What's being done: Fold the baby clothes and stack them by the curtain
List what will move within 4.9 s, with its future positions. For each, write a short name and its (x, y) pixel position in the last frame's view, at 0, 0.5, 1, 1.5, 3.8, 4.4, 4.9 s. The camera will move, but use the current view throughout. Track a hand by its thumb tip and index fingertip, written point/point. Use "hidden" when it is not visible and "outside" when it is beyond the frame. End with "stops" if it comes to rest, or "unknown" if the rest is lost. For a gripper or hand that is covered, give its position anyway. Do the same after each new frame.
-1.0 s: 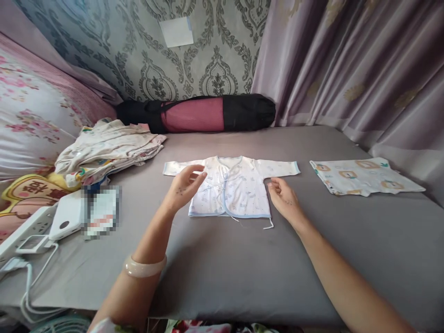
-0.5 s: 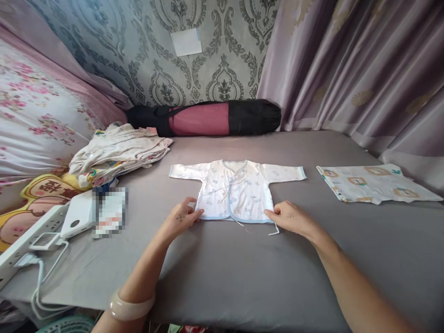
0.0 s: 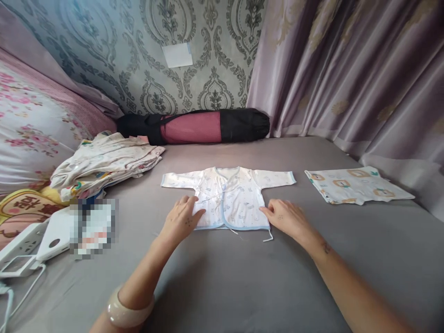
left hand: (203, 210)/(201, 204) (237, 207)/(236, 194) (239, 207)/(237, 194) (244, 195)/(238, 196) (220, 184)/(221, 182) (219, 186)/(218, 175) (218, 184)/(219, 173)
right hand: (261, 208)/(268, 216) (240, 195)/(240, 183) (237, 176)/(242, 168) (282, 177)/(282, 176) unknown

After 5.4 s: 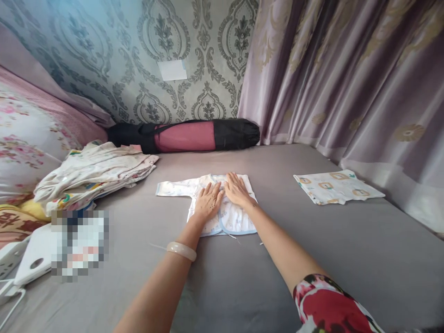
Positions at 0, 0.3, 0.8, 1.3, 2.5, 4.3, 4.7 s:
left hand: (221, 194)/(221, 184) (225, 197)/(223, 186) (225, 198)/(223, 187) (225, 198)/(221, 187) (183, 186)/(184, 183) (179, 161)/(177, 165) (199, 166)/(203, 171)

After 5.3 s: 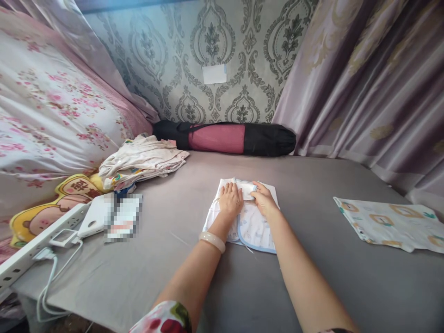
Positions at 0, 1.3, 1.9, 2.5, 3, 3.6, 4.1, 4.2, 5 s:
left hand: (240, 190)/(237, 185) (236, 189)/(234, 180) (240, 191)/(235, 181) (240, 193)/(236, 183) (239, 215)/(239, 201) (239, 228)/(239, 210) (238, 231)/(237, 212) (238, 233)/(238, 215) (235, 241)/(231, 243)
right hand: (250, 192)/(251, 180) (244, 193)/(245, 184) (249, 190)/(254, 183) (252, 192)/(258, 186) (244, 218)/(242, 204) (242, 232)/(238, 214) (241, 234)/(238, 217) (243, 238)/(238, 220) (244, 249)/(240, 238)

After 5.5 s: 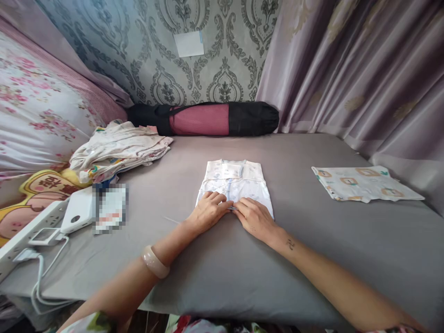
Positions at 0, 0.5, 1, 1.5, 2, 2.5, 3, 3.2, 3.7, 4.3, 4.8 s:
white baby top with blue trim: (234, 188) (237, 179) (241, 175) (238, 172) (237, 171) stops
left hand: (230, 209)/(232, 204) (231, 188)/(232, 189) (230, 169)/(230, 172) (230, 163)/(230, 166) (228, 162)/(228, 163) (227, 171)/(229, 166) (228, 172)/(228, 165) (228, 170)/(226, 163) (220, 169)/(213, 161) (219, 168)/(212, 161) (222, 171)/(217, 164)
right hand: (236, 210)/(234, 211) (269, 196)/(266, 197) (263, 171)/(261, 174) (262, 164)/(260, 165) (261, 163)/(262, 165) (255, 164)/(252, 162) (233, 172)/(230, 164) (233, 171)/(231, 163) (241, 169)/(246, 162) (250, 169)/(257, 162) (246, 170)/(250, 163)

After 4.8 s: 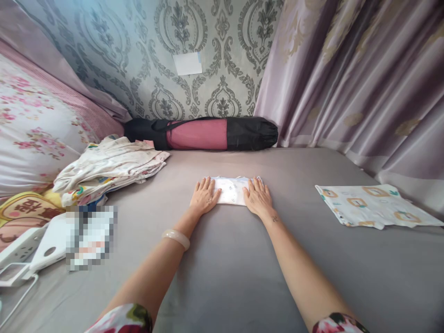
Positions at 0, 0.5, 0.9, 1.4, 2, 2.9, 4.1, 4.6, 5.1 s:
left hand: (220, 191)/(215, 181) (221, 191)/(219, 180) (224, 195)/(224, 184) (221, 193)/(223, 186) (206, 185)/(211, 178) (186, 180)/(189, 179) (183, 177)/(191, 178) (214, 190)/(217, 181) (218, 192)/(222, 185)
right hand: (245, 189)/(250, 180) (241, 187)/(244, 179) (235, 190)/(237, 181) (228, 187)/(229, 179) (223, 187)/(225, 179) (207, 186)/(213, 177) (199, 186)/(203, 178) (219, 187)/(219, 178) (221, 189)/(220, 180)

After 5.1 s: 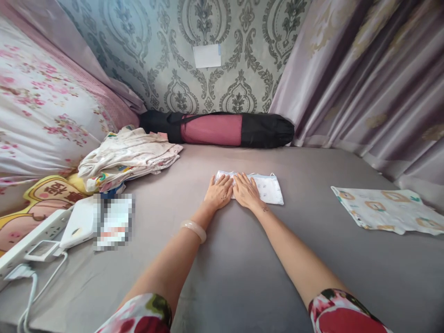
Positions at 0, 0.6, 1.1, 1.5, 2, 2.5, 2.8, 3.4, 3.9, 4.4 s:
left hand: (233, 188)/(237, 181) (238, 191)/(238, 182) (238, 191)/(237, 180) (238, 191)/(235, 180) (234, 187)/(230, 178) (238, 184)/(234, 178) (245, 186)/(244, 179) stops
right hand: (237, 185)/(234, 176) (247, 185)/(248, 177) (256, 184)/(259, 177) (256, 186)/(258, 178) (265, 186)/(271, 178) (258, 184)/(260, 176) (250, 187)/(251, 177) (246, 185)/(244, 175) stops

